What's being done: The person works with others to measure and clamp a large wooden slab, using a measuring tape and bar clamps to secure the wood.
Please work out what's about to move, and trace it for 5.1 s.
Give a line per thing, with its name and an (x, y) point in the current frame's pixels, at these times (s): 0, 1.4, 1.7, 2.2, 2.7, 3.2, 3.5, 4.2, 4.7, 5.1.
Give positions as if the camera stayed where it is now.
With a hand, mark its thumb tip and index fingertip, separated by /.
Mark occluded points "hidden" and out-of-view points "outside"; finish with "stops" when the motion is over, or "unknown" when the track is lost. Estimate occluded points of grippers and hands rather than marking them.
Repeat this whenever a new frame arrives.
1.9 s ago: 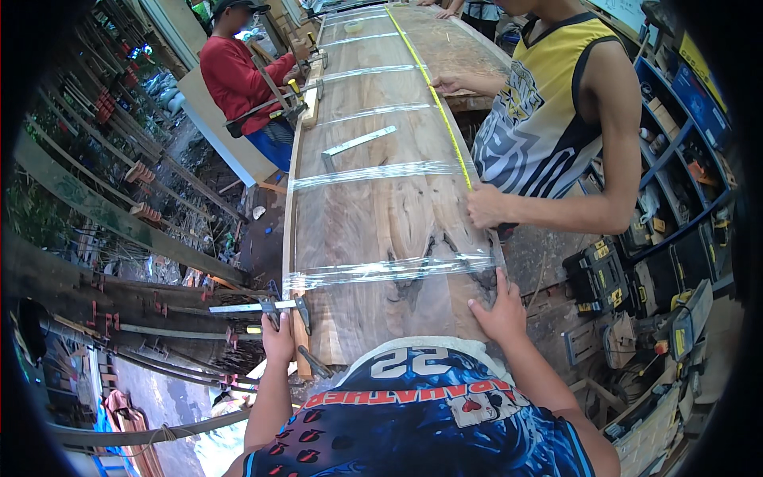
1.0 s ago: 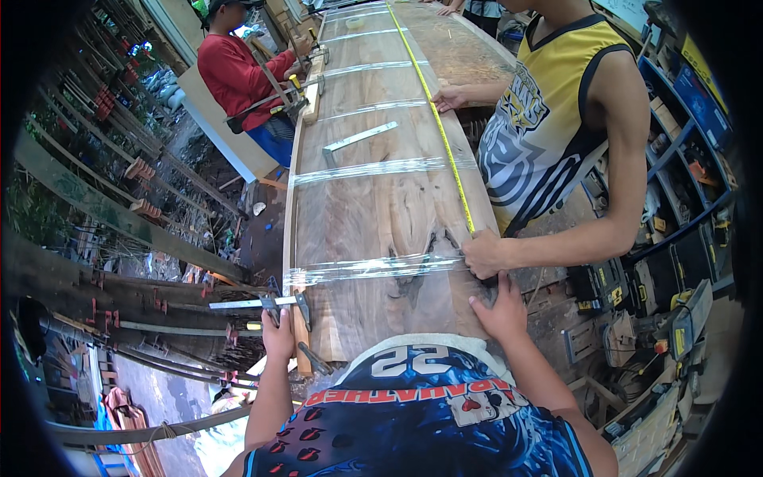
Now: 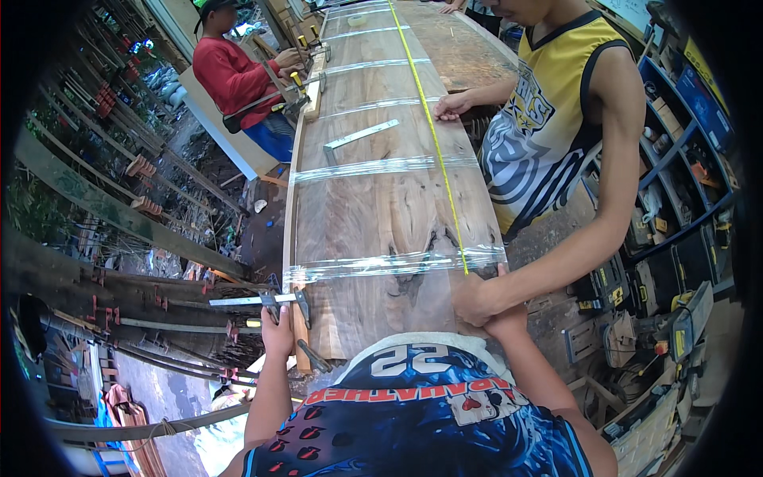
left hand: (285, 308)/(268, 305) (284, 307)/(269, 305) (284, 307)/(269, 305) (285, 307)/(269, 304) (282, 309)/(267, 306) (305, 450)/(281, 434) outside unknown

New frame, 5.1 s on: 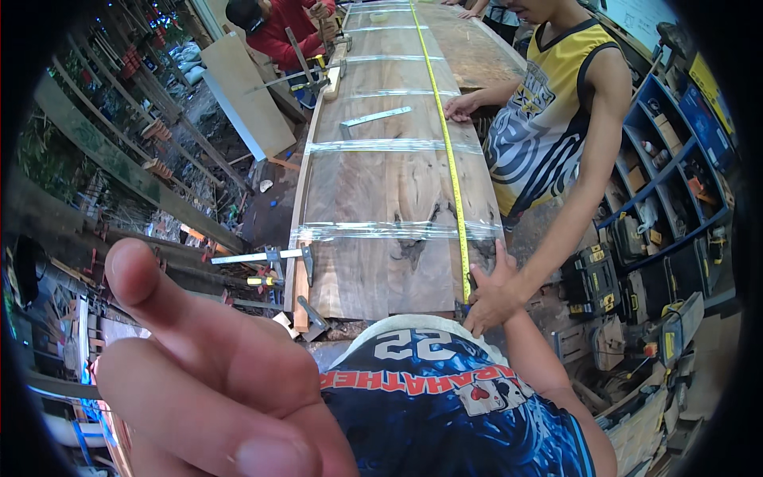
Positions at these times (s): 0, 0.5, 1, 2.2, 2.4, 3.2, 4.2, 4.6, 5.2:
left hand: outside outside (382, 259)/(361, 255) (286, 274)/(281, 289) stops

